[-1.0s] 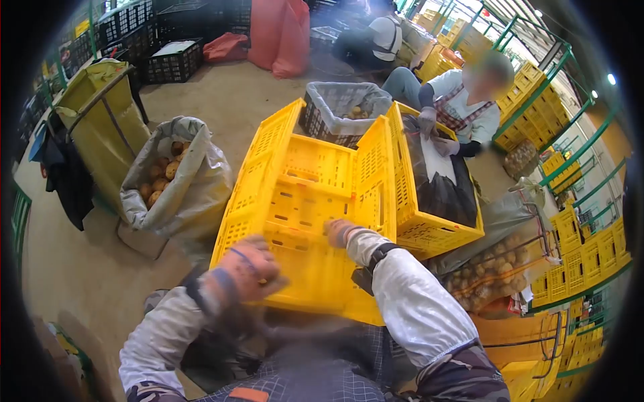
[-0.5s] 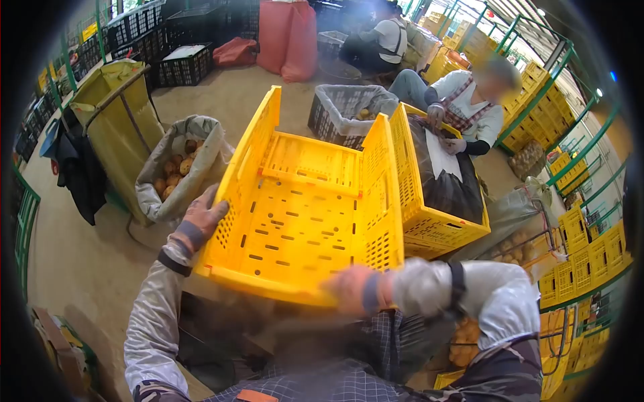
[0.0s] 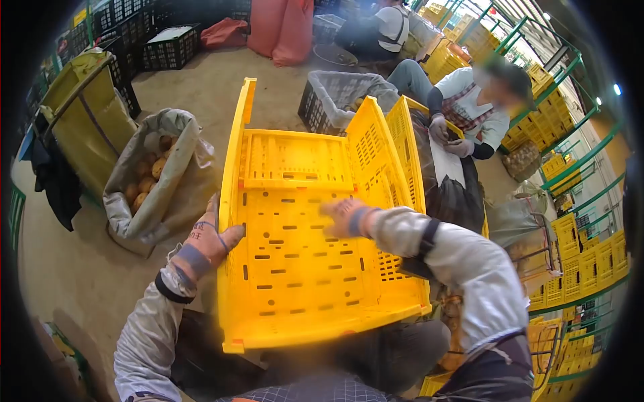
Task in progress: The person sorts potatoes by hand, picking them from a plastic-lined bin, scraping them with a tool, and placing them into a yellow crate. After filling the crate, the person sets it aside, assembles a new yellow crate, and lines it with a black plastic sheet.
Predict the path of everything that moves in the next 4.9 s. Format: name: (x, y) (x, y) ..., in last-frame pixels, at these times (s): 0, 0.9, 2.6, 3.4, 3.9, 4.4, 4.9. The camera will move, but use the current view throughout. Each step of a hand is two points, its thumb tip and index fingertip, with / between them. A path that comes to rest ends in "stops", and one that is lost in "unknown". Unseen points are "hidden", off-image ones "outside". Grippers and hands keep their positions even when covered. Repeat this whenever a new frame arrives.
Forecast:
yellow folding crate: (310, 233) (307, 213) (320, 241) stops
black plastic liner sheet: hidden hidden (48, 164) (192, 92) (319, 213) (356, 203) (349, 250)
right hand: (323, 229)/(326, 212) (331, 107)/(337, 85) (432, 247)/(439, 236) (358, 244)/(333, 224) (410, 255)/(410, 248) (487, 245)/(485, 246) (503, 222)/(503, 214)

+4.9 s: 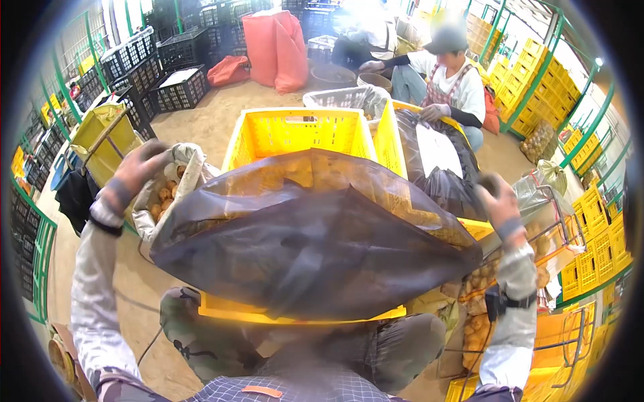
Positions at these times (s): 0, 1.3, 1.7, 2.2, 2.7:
black plastic liner sheet: (314, 236) (307, 191) (318, 198) (320, 244) (313, 235)
left hand: (166, 166)/(166, 159) (227, 132)/(230, 120) (237, 227)/(244, 217) (207, 335)/(203, 327) (184, 309)/(189, 310)
right hand: (475, 193)/(476, 185) (383, 140)/(385, 133) (407, 224)/(402, 208) (409, 335)/(410, 330) (427, 285)/(426, 278)

